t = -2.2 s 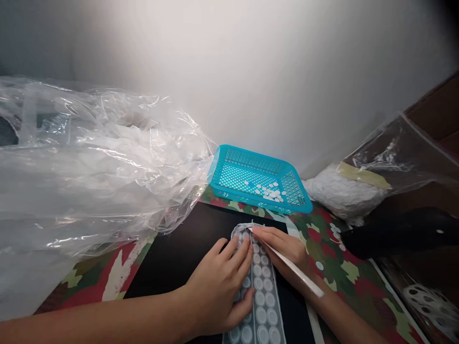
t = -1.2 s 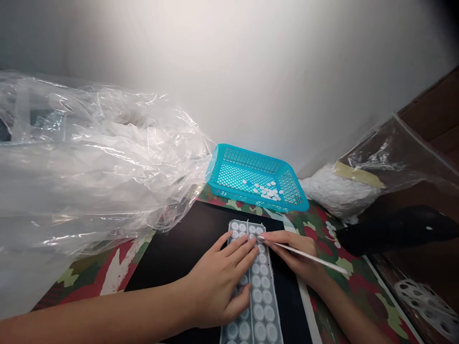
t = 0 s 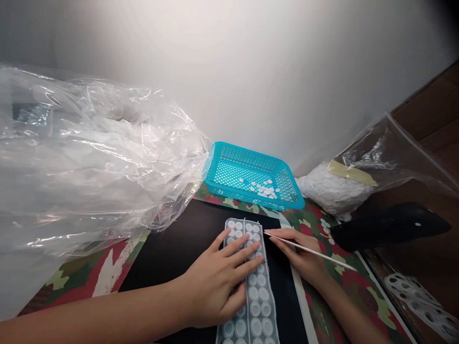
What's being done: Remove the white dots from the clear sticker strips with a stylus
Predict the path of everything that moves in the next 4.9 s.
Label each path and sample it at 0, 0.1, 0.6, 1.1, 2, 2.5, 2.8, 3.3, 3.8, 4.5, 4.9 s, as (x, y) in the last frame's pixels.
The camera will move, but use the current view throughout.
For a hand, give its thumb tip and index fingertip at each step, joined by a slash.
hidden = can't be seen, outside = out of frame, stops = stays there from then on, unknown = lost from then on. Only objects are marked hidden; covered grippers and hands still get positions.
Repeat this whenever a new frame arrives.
white stylus: (310, 250) (310, 251) (307, 256) (296, 264) (277, 266) (279, 268) (277, 269) (272, 264) (292, 266) (286, 263) (278, 264)
left hand: (245, 285)/(269, 260) (249, 286)/(269, 260) (249, 288)/(269, 260) (249, 287)/(269, 260) (250, 291)/(248, 254) (249, 291)/(243, 255) (248, 291)/(243, 256) (247, 291)/(244, 257) (247, 294)/(248, 253) stops
right hand: (275, 239)/(270, 235) (274, 240)/(268, 235) (273, 243)/(266, 238) (274, 239)/(260, 230) (245, 248)/(241, 248) (247, 254)/(240, 252) (246, 255)/(239, 252) (247, 238)/(239, 237) (255, 250)/(255, 250) (253, 246)/(248, 248) (255, 238)/(245, 236)

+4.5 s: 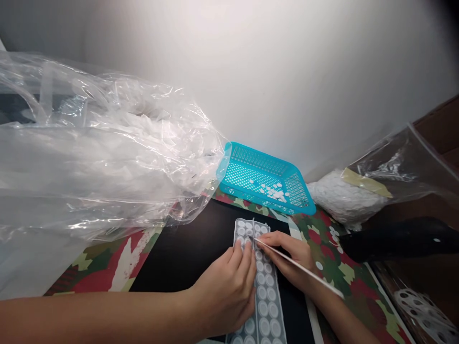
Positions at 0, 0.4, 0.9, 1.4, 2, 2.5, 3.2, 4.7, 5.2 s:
white stylus: (298, 266) (290, 266) (312, 248) (308, 255) (304, 261) (317, 257) (313, 275) (292, 255) (292, 263)
left hand: (257, 290)/(257, 253) (256, 290)/(258, 253) (258, 295)/(269, 258) (256, 294)/(268, 257) (256, 296)/(268, 258) (258, 295)/(274, 262) (258, 298)/(274, 264) (256, 300)/(258, 271) (257, 300)/(257, 273)
right hand: (264, 246)/(259, 247) (266, 239)/(256, 236) (273, 241)/(270, 238) (269, 245)/(265, 244) (270, 238)/(262, 233) (275, 246)/(273, 244) (278, 249)/(268, 245) (250, 248)/(250, 250) (251, 250)/(247, 254)

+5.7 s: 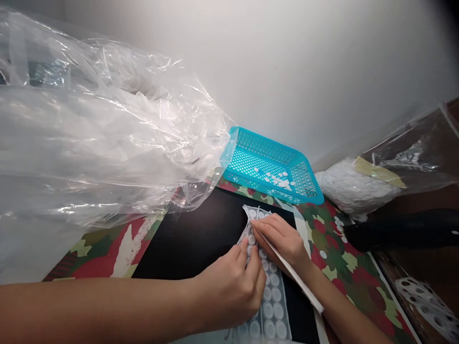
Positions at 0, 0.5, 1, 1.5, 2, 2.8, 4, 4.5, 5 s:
white stylus: (287, 267) (307, 250) (312, 254) (297, 229) (297, 237) (298, 233) (312, 257) (309, 255) (307, 275)
left hand: (261, 286)/(261, 262) (260, 286)/(261, 260) (261, 281)/(264, 247) (256, 289)/(260, 257) (256, 285)/(257, 253) (229, 269)/(239, 252) (253, 281)/(258, 253) (254, 287)/(260, 257) (254, 287)/(258, 256)
right hand: (257, 233)/(247, 227) (263, 234)/(262, 235) (267, 239)/(264, 238) (253, 231)/(259, 232) (252, 234)/(255, 239) (254, 235)/(255, 240) (263, 241)/(260, 242) (261, 243)/(258, 243) (261, 245)/(253, 244)

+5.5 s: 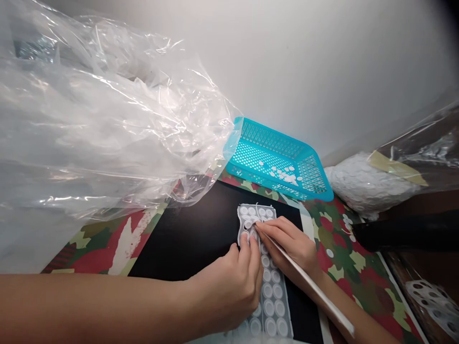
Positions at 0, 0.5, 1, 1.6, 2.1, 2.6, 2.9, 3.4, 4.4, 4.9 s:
white stylus: (304, 276) (312, 231) (312, 234) (315, 237) (319, 243) (320, 244) (318, 251) (320, 260) (319, 266) (313, 268)
left hand: (256, 286)/(261, 252) (259, 288)/(259, 251) (257, 280)/(259, 236) (253, 278)/(257, 237) (254, 277)/(255, 239) (251, 276)/(257, 235) (245, 274)/(259, 240) stops
right hand: (264, 233)/(251, 230) (263, 231)/(263, 231) (264, 232)/(265, 233) (265, 235)/(263, 237) (273, 235)/(266, 238) (263, 233)/(263, 235) (262, 234)/(260, 236) (262, 234)/(262, 241) (266, 238)/(260, 242) (264, 239)/(255, 236)

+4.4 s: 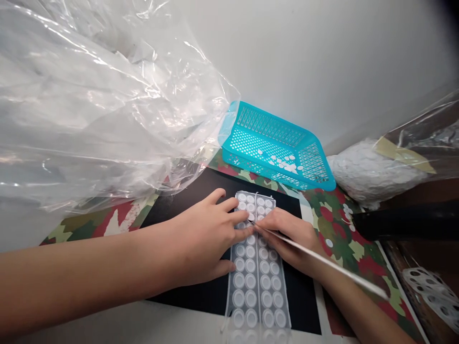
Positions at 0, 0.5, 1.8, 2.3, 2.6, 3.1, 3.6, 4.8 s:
white stylus: (319, 258) (312, 260) (395, 201) (339, 233) (324, 236) (329, 253) (323, 251) (335, 237)
left hand: (241, 267)/(257, 231) (242, 267)/(256, 230) (227, 265)/(226, 256) (269, 283)/(259, 260) (256, 252)/(267, 233) (256, 258)/(263, 253) (257, 259)/(261, 255) (261, 275)/(280, 248)
right hand: (263, 230)/(257, 234) (261, 230)/(251, 228) (335, 173)/(330, 170) (287, 213)/(282, 214) (273, 224)/(269, 226) (275, 231)/(267, 228) (274, 223)/(265, 222) (282, 227)/(278, 228)

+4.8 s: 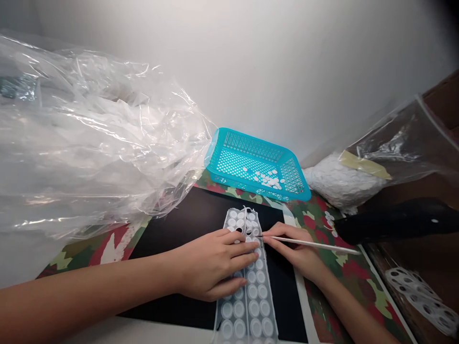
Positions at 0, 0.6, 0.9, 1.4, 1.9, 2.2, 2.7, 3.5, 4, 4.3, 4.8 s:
white stylus: (310, 244) (306, 286) (304, 277) (302, 246) (287, 251) (301, 260) (297, 248) (308, 277) (291, 269) (290, 271) (281, 298)
left hand: (247, 286)/(264, 258) (244, 286)/(263, 261) (241, 287)/(261, 262) (246, 308)/(258, 285) (243, 308)/(245, 288) (243, 310)/(245, 293) (244, 314)/(244, 297) (243, 309)/(244, 297) stops
right hand: (266, 239)/(263, 240) (268, 249)/(255, 238) (271, 235)/(259, 228) (257, 238)/(255, 239) (242, 235)/(241, 235) (251, 231)/(250, 229) (263, 219)/(267, 222) (250, 249)/(235, 240) (244, 258)/(232, 257) (242, 258)/(230, 257) (242, 263)/(226, 259)

